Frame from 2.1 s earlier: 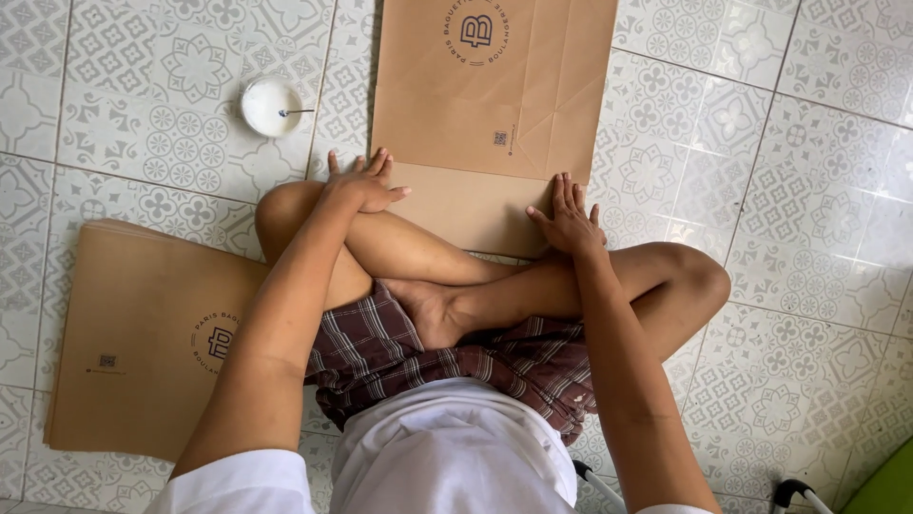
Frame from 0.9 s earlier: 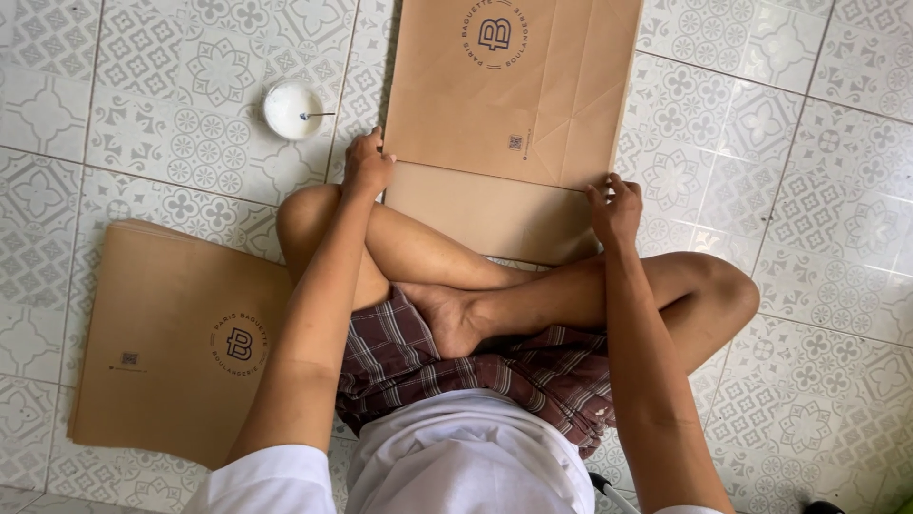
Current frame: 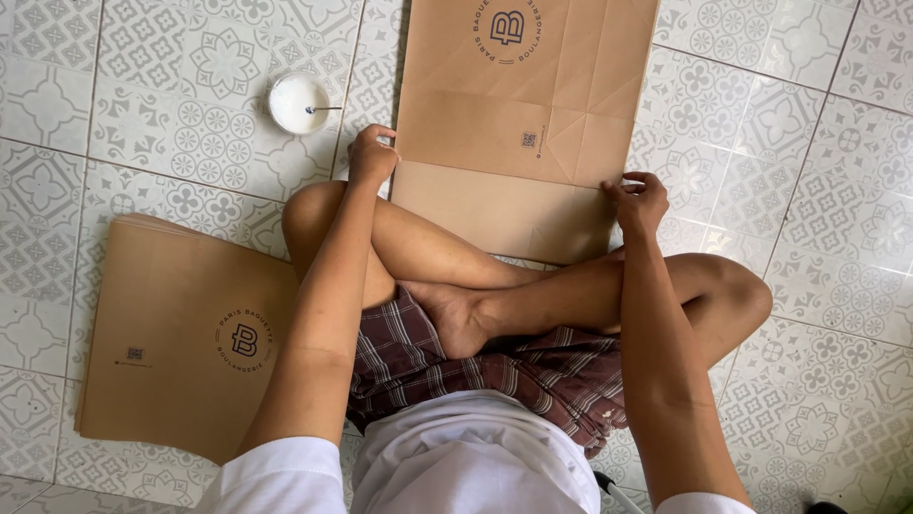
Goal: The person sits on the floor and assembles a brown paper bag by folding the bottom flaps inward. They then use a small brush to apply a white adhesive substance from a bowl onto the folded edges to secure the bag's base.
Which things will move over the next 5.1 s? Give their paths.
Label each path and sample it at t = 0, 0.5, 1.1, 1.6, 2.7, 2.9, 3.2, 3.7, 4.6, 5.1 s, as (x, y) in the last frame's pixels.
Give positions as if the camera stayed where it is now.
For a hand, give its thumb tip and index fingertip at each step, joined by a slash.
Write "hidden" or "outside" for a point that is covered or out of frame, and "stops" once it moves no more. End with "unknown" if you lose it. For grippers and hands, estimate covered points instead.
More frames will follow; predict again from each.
left hand: (394, 158)/(393, 138) (401, 154)/(392, 140) (401, 152)/(393, 147) (401, 151)/(390, 147) (412, 141)/(401, 132) (404, 123)/(401, 138) (387, 121)/(401, 148) (393, 154)/(390, 130) (427, 205)/(428, 186) (403, 181)/(401, 149)
right hand: (609, 182)/(628, 175) (606, 175)/(626, 158) (396, 193)/(412, 154) (538, 220)/(561, 174) (616, 179)/(631, 175) (623, 181)/(628, 182) (652, 174)/(625, 194) (623, 194)/(629, 180) (581, 237)/(585, 211) (606, 179)/(608, 118)

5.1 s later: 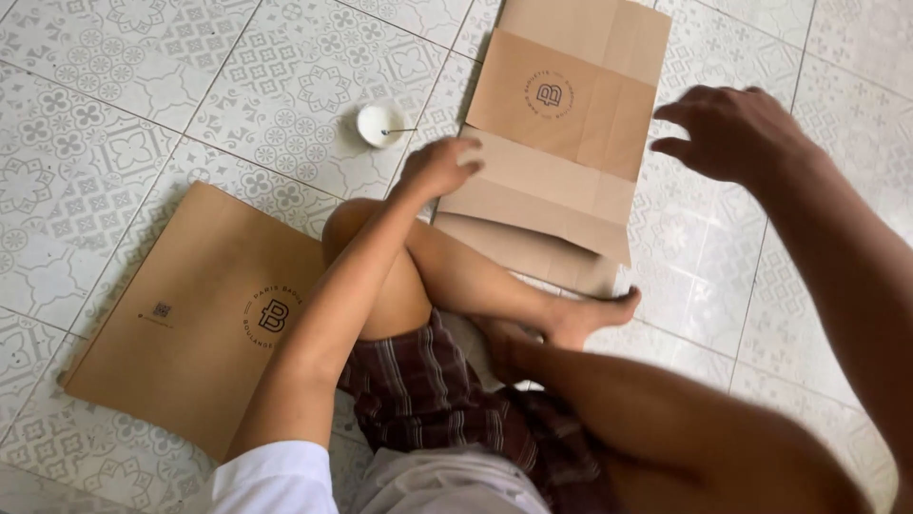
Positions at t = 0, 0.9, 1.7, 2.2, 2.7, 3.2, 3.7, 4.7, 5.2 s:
small bowl of white glue: (381, 124) (382, 124) (457, 140) (494, 151) stops
small thin glue brush: (399, 130) (399, 130) (465, 159) (503, 175) (503, 174) (500, 172) (516, 146) (518, 144) (511, 150)
left hand: (480, 165)/(478, 147) (412, 142)/(353, 119) (464, 162)/(439, 113) (500, 177)/(485, 121) stops
right hand: (652, 150)/(651, 116) (450, 139)/(447, 129) (480, 159)/(482, 147) (510, 158)/(524, 148) (519, 177)/(526, 179) (518, 177)/(522, 181) (542, 148)/(545, 158) (542, 141)/(545, 152) (537, 149)/(540, 161)

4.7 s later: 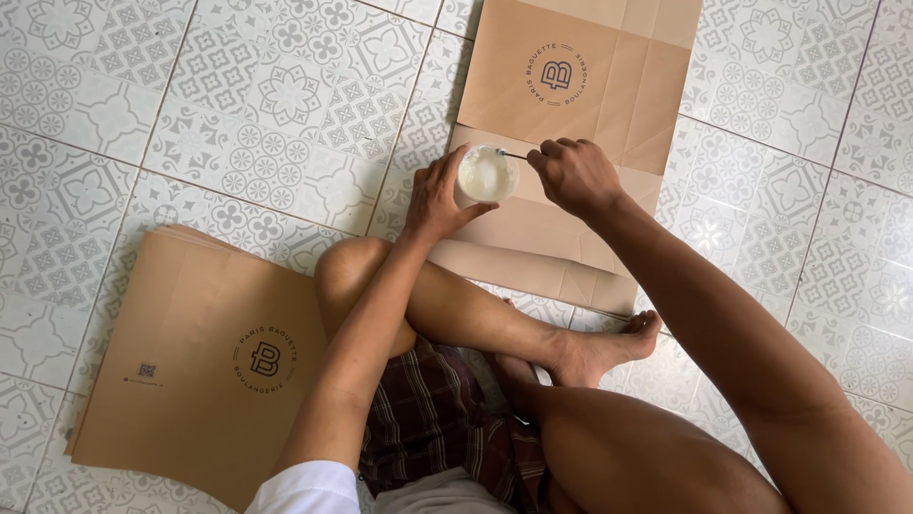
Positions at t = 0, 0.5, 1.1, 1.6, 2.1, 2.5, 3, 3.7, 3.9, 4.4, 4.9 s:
brown paper bag with logo: (565, 140) (565, 140) (565, 140) (565, 140) (568, 143) (593, 153) (593, 155) (571, 163) (574, 167) (582, 162) (583, 164)
small bowl of white glue: (486, 174) (488, 173) (420, 148) (393, 147) stops
small thin glue brush: (516, 156) (510, 158) (492, 160) (515, 151) (548, 133) (552, 198) (536, 217) (562, 213) (536, 214) (513, 229) (511, 230)
left hand: (497, 209)/(466, 145) (494, 208)/(471, 144) (446, 172)/(392, 132) (427, 171)/(372, 133) (457, 212)/(454, 182) (512, 240)/(494, 203) (498, 156)/(474, 144) (489, 209)/(475, 207) (489, 208)/(477, 200) (493, 204)/(488, 197) (495, 205)/(488, 203)
right hand: (544, 161)/(547, 174) (539, 164)/(543, 179) (525, 168)/(523, 177) (542, 161)/(541, 170) (582, 146)/(579, 155) (561, 210)/(556, 216) (549, 229)/(549, 231) (576, 226)/(574, 225) (552, 225)/(551, 221) (531, 238)/(531, 236) (529, 238)/(529, 237)

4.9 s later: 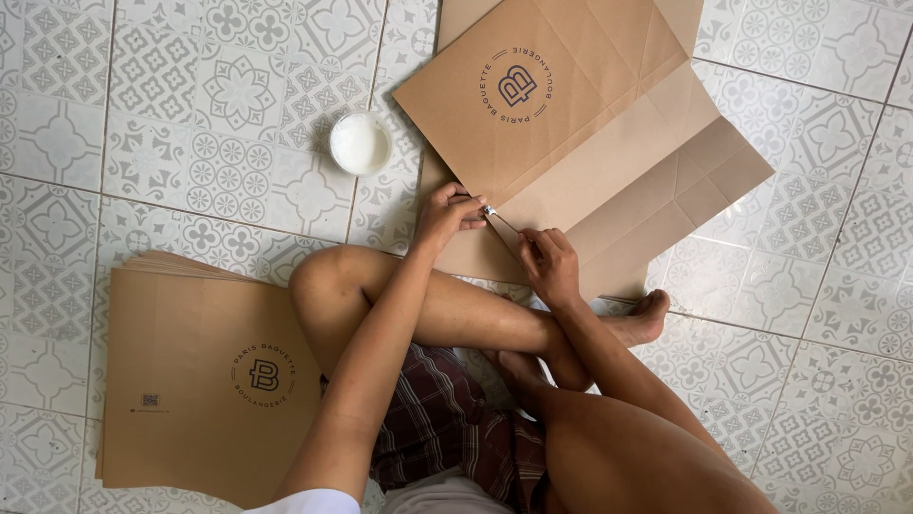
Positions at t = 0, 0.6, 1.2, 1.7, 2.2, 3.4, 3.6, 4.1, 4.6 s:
small thin glue brush: (505, 223) (505, 224) (502, 226) (507, 225) (515, 218) (512, 221) (534, 204) (543, 195) (532, 203)
right hand: (522, 237)/(523, 235) (521, 238)/(522, 234) (519, 243)/(521, 238) (524, 242)/(524, 236) (529, 238)/(528, 234) (532, 236)/(532, 231) (549, 223)/(547, 220) (559, 214)/(559, 212) (553, 215)/(551, 215)

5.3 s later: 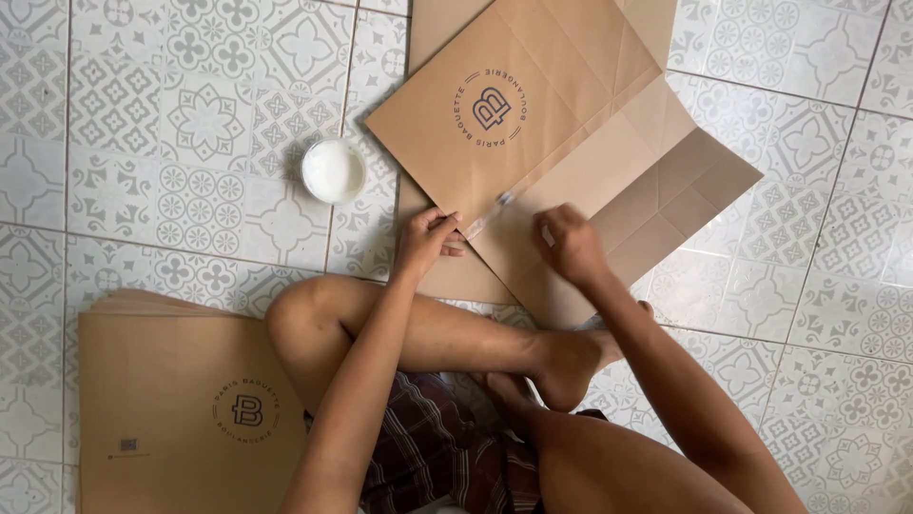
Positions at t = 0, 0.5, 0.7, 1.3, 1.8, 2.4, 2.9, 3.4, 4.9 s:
brown paper bag with logo: (561, 154) (560, 154) (559, 155) (560, 155) (558, 151) (563, 147) (547, 141) (558, 154) (562, 155)
small thin glue brush: (522, 207) (504, 224) (502, 224) (503, 225) (556, 178) (570, 165) (601, 156) (597, 167) (557, 176)
left hand: (458, 214)/(460, 219) (458, 214)/(460, 217) (458, 213)/(459, 216) (458, 212)/(460, 217) (459, 214)/(460, 218) (458, 207)/(442, 194) (425, 160)/(406, 136) (433, 178)/(401, 146) (442, 166)/(434, 171)
right hand: (543, 219)/(541, 219) (527, 236)/(525, 238) (521, 238)/(519, 238) (520, 242)/(518, 243) (572, 195)/(570, 196) (586, 184)/(584, 182) (618, 172)/(612, 176) (612, 182)/(608, 184) (571, 201)/(569, 198)

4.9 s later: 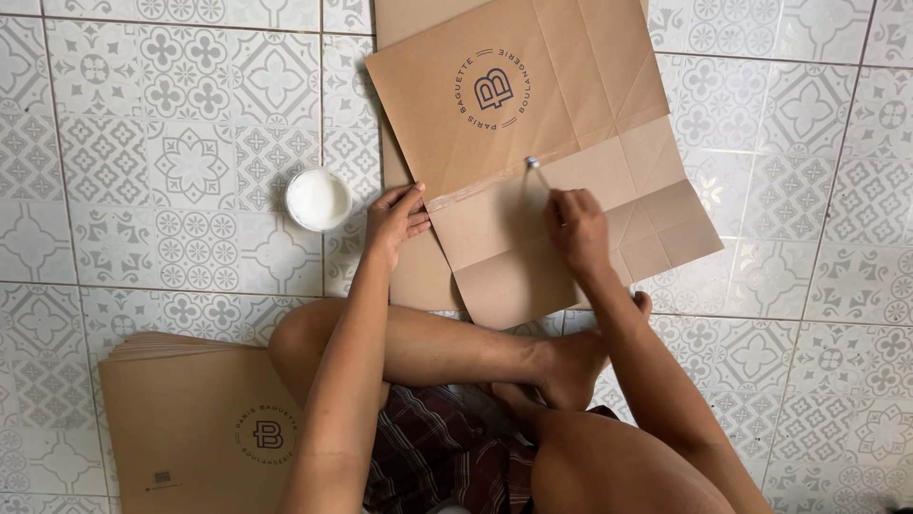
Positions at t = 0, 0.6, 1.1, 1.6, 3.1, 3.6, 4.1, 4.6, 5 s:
small thin glue brush: (542, 177) (559, 172) (566, 166) (556, 172) (605, 153) (614, 149) (622, 147) (598, 158) (589, 159)
right hand: (559, 200)/(557, 197) (572, 196)/(571, 195) (577, 191)/(575, 191) (565, 198)/(564, 195) (623, 173)/(622, 171) (629, 170)/(625, 172) (630, 169)/(629, 171) (614, 181)/(612, 179) (608, 181)/(606, 179)

